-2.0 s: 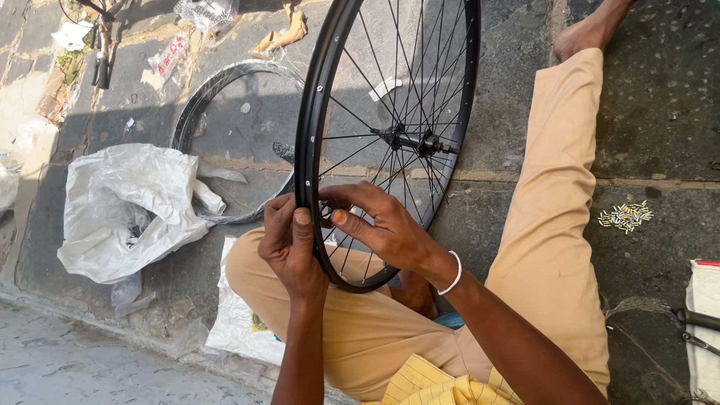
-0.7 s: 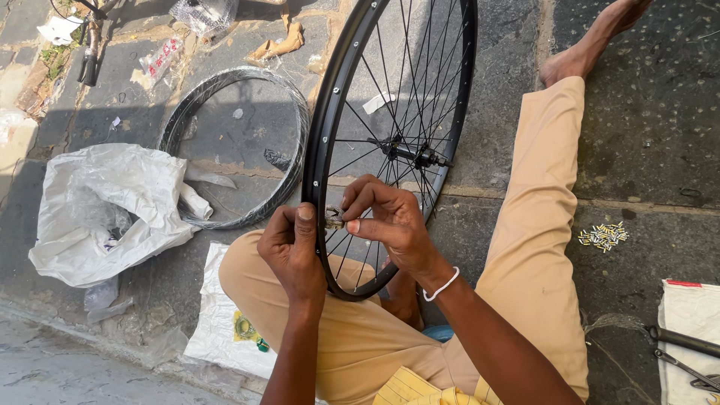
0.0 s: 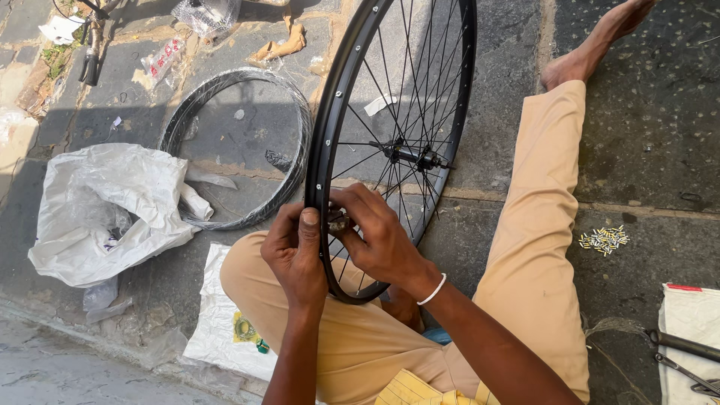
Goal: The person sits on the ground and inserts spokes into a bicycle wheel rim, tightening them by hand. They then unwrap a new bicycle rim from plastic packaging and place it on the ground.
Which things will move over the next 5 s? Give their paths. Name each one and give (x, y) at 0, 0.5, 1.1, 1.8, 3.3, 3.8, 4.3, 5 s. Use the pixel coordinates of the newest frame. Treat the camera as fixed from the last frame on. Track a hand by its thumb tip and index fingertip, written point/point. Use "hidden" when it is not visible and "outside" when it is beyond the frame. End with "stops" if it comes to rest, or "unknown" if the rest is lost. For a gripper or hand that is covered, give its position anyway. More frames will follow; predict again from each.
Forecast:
black spoked bicycle wheel: (399, 150) (399, 148) (397, 117) (409, 103) (398, 113) (398, 115) (389, 112) (395, 113)
small round metal spoke wrench: (338, 219) (337, 216) (462, 227) (486, 223) stops
left hand: (309, 215)/(318, 215) (308, 206)/(319, 204) (389, 182)/(358, 171) (426, 168)/(408, 134) (464, 174)/(440, 154) (464, 177)/(440, 157) (446, 168)/(431, 138) (463, 178)/(442, 154)
right hand: (332, 229)/(323, 197) (335, 237)/(343, 219) (459, 233)/(470, 231) (641, 258)/(655, 261) (434, 158)/(421, 118) (431, 152)/(419, 118) (418, 153)/(403, 126) (444, 153)/(436, 114)

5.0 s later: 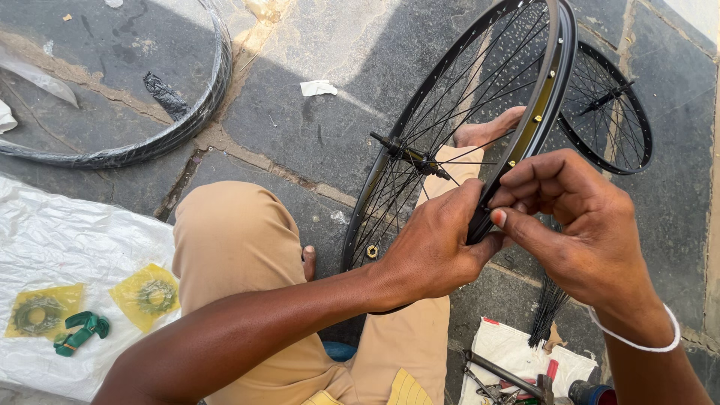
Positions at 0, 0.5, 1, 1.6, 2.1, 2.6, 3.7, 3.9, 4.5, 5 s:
black spoked bicycle wheel: (450, 155) (451, 152) (453, 155) (467, 166) (465, 175) (475, 183) (440, 159) (440, 152) (427, 161) (427, 166)
small round metal spoke wrench: (372, 251) (372, 251) (372, 251) (372, 251) (372, 251) (372, 251) (359, 259) (425, 199) (414, 175) (449, 190)
left hand: (504, 242)/(484, 213) (493, 230)/(484, 207) (488, 218)/(479, 195) (405, 185)/(419, 172) (398, 192)/(407, 179) (412, 187)/(419, 162) (386, 163)/(379, 130) (380, 151)/(368, 120) (355, 150)/(343, 124) (352, 154)/(334, 169)
right hand: (499, 216)/(509, 183) (496, 216)/(501, 202) (477, 207)/(490, 198) (468, 70)/(460, 86) (457, 78)/(449, 91) (480, 99)/(481, 84) (350, 256)/(358, 259) (396, 209)/(398, 208) (375, 186)/(365, 159) (387, 203)/(397, 182)

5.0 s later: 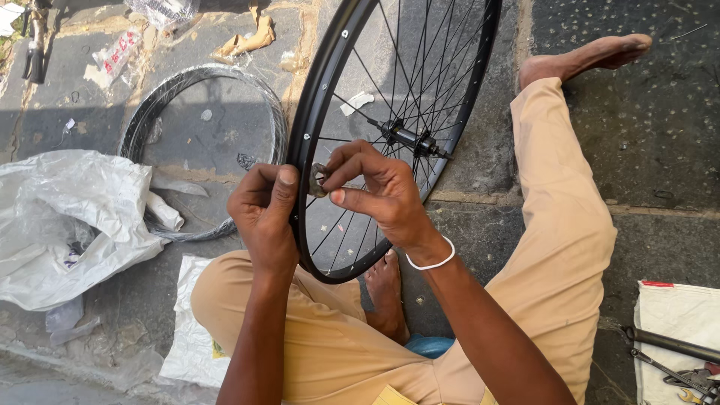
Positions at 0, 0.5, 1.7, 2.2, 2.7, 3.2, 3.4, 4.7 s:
black spoked bicycle wheel: (396, 135) (398, 133) (395, 127) (421, 117) (440, 84) (419, 88) (415, 90) (425, 106)
left hand: (289, 169)/(297, 183) (288, 173)/(298, 184) (295, 170)/(291, 177) (389, 137)/(373, 151) (434, 180)/(416, 136) (429, 181)/(407, 153) (423, 179)/(407, 140) (466, 192)/(438, 176)
right hand: (324, 202)/(326, 179) (331, 212)/(314, 156) (326, 187)/(336, 163) (464, 232)/(475, 234) (440, 148)/(435, 139) (442, 134)/(450, 142) (445, 139)/(453, 135) (596, 243)/(611, 248)

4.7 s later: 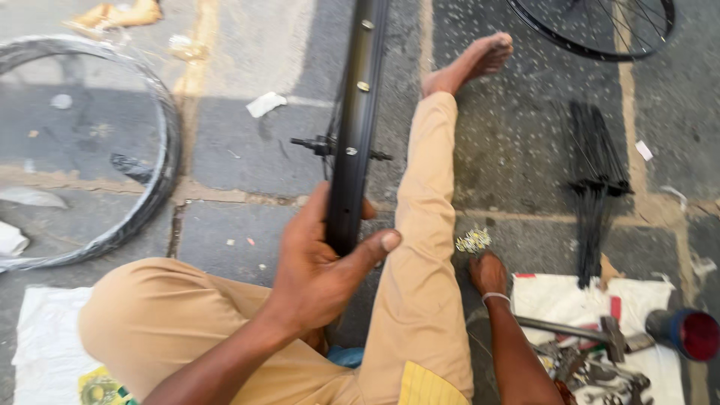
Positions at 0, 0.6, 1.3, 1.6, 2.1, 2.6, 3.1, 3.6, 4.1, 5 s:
black spoked bicycle wheel: (351, 146) (318, 162) (293, 164) (293, 163) (299, 162) (294, 162) (293, 161) (297, 146) (303, 151) (290, 175)
small metal spoke nipple: hidden (368, 209) (341, 201) (330, 209) (327, 211) (324, 212) hidden hidden hidden hidden
left hand: (394, 234)/(364, 216) (390, 230)/(361, 210) (391, 239)/(356, 218) (380, 231)/(355, 211) (365, 231)/(353, 204) (357, 229)/(342, 202) (358, 227)/(340, 217) (265, 218)/(259, 156) (271, 214)/(267, 154) (281, 195)/(299, 150)
right hand: (467, 256)/(477, 260) (388, 213)/(379, 190) (354, 212)/(340, 168) (346, 219)/(338, 183) (340, 213)/(349, 196) (330, 223)/(328, 203) (338, 188)/(359, 182) (332, 191)/(305, 176) (329, 221)/(310, 173) (280, 86)/(287, 72)

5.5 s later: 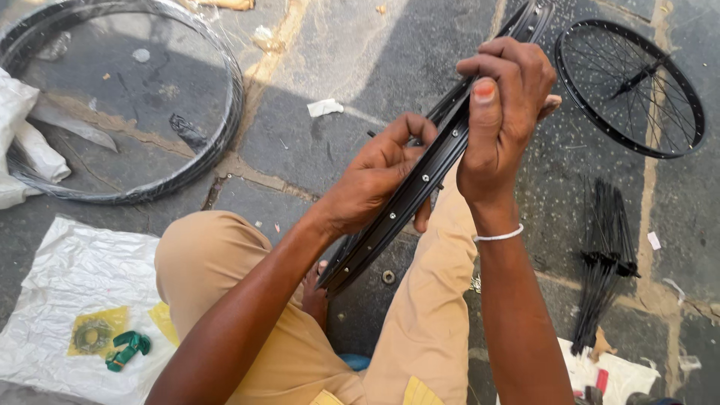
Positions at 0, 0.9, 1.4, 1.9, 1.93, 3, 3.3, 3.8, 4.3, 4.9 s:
black spoked bicycle wheel: (433, 163) (458, 158) (452, 148) (456, 144) (455, 141) (438, 172) (443, 165) (434, 175) (417, 179) (421, 176)
small metal spoke nipple: hidden hidden hidden hidden hidden hidden hidden (486, 220) (461, 217) (464, 217)
left hand: (421, 164)/(429, 150) (422, 145)/(425, 129) (446, 188)/(433, 150) (456, 209)/(462, 164) (455, 210)/(460, 167) (429, 237)/(420, 193) (447, 248)/(439, 202) (465, 259)/(458, 213) (463, 263)/(460, 213) (470, 267)/(462, 221)
right hand: (477, 98)/(459, 88) (542, 97)/(536, 76) (414, 191)/(424, 174) (429, 196)/(452, 160) (436, 203)/(458, 170) (474, 304)/(479, 307) (475, 301)/(481, 307) (497, 232)/(501, 206) (469, 223)/(475, 182) (469, 224)/(472, 187)

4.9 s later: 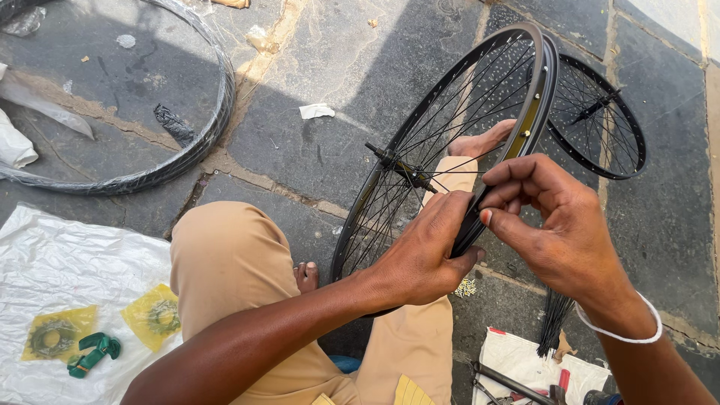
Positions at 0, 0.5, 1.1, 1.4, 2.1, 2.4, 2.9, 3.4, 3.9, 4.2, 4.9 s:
black spoked bicycle wheel: (436, 169) (438, 168) (436, 168) (436, 167) (443, 168) (473, 180) (460, 178) (460, 183) (456, 186) (453, 186) (430, 154)
left hand: (481, 259)/(476, 214) (480, 260)/(478, 211) (476, 260)/(474, 216) (471, 254)/(472, 214) (451, 234)/(450, 195) (369, 224)/(391, 205) (341, 221)/(355, 204) (348, 222)/(368, 205) (349, 219)/(367, 203) (344, 226)/(350, 203) (443, 234)/(424, 181)
right hand: (484, 217)/(489, 181) (496, 217)/(500, 179) (487, 221)/(491, 187) (479, 218)/(484, 193) (481, 165)/(492, 156) (445, 119)/(460, 122) (440, 113)/(445, 105) (440, 120)/(443, 113) (440, 121)/(443, 113) (439, 124)/(450, 106) (408, 207)/(398, 207)

